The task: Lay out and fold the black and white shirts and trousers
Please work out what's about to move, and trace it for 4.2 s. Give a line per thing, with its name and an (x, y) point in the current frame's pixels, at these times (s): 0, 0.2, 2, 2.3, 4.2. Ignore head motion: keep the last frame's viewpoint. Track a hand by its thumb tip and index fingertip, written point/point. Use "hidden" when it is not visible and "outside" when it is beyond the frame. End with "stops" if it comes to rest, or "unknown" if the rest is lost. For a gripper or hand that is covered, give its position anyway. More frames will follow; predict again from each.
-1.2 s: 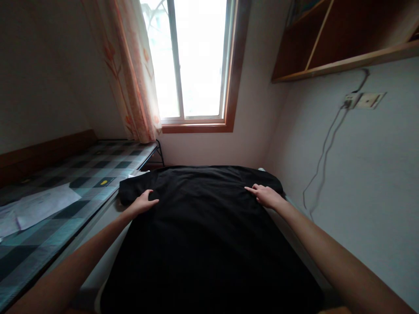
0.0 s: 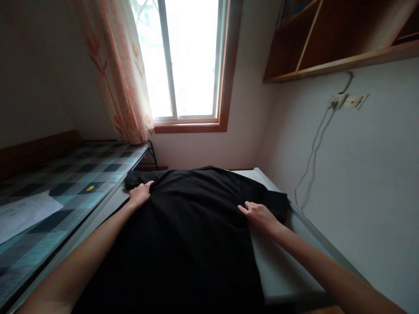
black T-shirt: (190, 231) (184, 231) (191, 221) (192, 217) (202, 215)
white T-shirt: (247, 244) (268, 256) (263, 271) (230, 279) (238, 285)
left hand: (147, 191)/(152, 182) (145, 189)/(149, 179) (142, 183)/(141, 182) (153, 173)/(152, 165) (143, 193)/(138, 199)
right hand: (251, 213)/(241, 211) (244, 224)/(233, 222) (254, 187)/(258, 188) (257, 201)/(259, 202) (269, 194)/(274, 187)

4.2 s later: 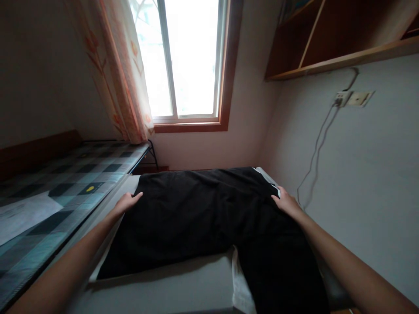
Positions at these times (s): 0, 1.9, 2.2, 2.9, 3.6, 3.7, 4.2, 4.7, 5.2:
black T-shirt: (203, 216) (206, 215) (206, 216) (187, 206) (198, 206) (198, 206) (198, 203) (198, 196) (197, 195)
white T-shirt: (241, 288) (242, 287) (242, 289) (212, 265) (209, 268) (210, 267) (209, 264) (207, 246) (204, 241)
right hand: (272, 195)/(277, 187) (273, 196)/(276, 190) (273, 195)/(276, 190) (243, 181)/(245, 176) (257, 194)/(260, 186) (257, 195)/(260, 187) (259, 198)/(253, 190) (251, 188)/(246, 182) (249, 188)/(250, 183)

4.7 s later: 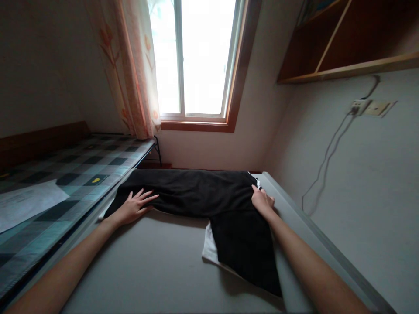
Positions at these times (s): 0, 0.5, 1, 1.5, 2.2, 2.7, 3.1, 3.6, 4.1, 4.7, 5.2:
white T-shirt: (209, 247) (207, 241) (206, 241) (200, 245) stops
left hand: (152, 207)/(158, 196) (152, 207)/(158, 198) (140, 198)/(148, 196) (128, 199)/(139, 196) (145, 199)/(144, 191) (141, 200)/(140, 190) (141, 200)/(139, 191) (134, 199)/(131, 191) (152, 205)/(154, 194) (150, 206)/(151, 194) (140, 202)/(136, 191)
right hand: (257, 192)/(252, 186) (255, 192)/(256, 187) (253, 196)/(254, 188) (252, 199)/(250, 192) (235, 198)/(235, 190) (237, 199)/(238, 191) (236, 198)/(235, 191) (237, 198)/(239, 190) (260, 193)/(265, 195) (256, 192)/(259, 190) (258, 197)/(263, 188)

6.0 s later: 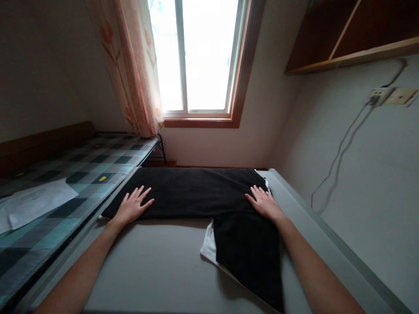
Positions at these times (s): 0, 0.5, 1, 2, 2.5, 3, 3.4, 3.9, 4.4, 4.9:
left hand: (152, 201)/(150, 189) (152, 200)/(150, 189) (152, 200)/(150, 188) (139, 195)/(136, 188) (151, 200)/(149, 189) (150, 200)/(148, 189) unknown
right hand: (245, 195)/(251, 187) (220, 190)/(221, 182) (226, 180)/(228, 174) (259, 194)/(256, 188) (252, 195)/(252, 186) (252, 197)/(252, 189) unknown

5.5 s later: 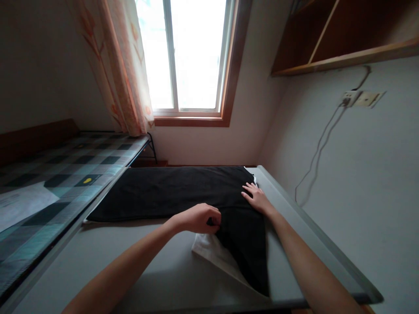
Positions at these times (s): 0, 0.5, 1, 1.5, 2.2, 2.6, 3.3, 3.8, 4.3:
black T-shirt: (190, 192) (182, 188) (182, 190) (182, 189) (182, 190) (183, 189) (182, 190) (182, 189) (180, 186)
left hand: (215, 230)/(217, 230) (203, 186)/(200, 189) (202, 203)/(210, 195) (210, 204)/(210, 183) (211, 210)/(213, 205) (213, 216)/(215, 203) (206, 211)/(212, 193) (208, 204)/(210, 196) (201, 195)/(203, 187)
right hand: (242, 193)/(241, 187) (259, 179)/(245, 187) (240, 192)/(238, 186) (241, 192)/(239, 186) (235, 192)/(238, 196) (222, 188)/(227, 191) unknown

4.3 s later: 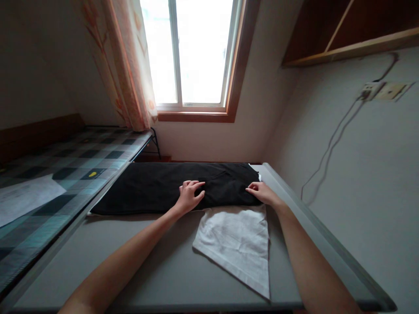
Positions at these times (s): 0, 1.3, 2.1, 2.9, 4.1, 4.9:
left hand: (203, 192)/(205, 184) (210, 204)/(216, 194) (212, 207)/(213, 203) (212, 209)/(211, 209) (208, 201)/(204, 186) (208, 201)/(203, 187)
right hand: (245, 189)/(248, 192) (246, 185)/(251, 194) (249, 183)/(253, 189) (212, 198)/(210, 188) (220, 196)/(220, 185) (229, 191)/(231, 182)

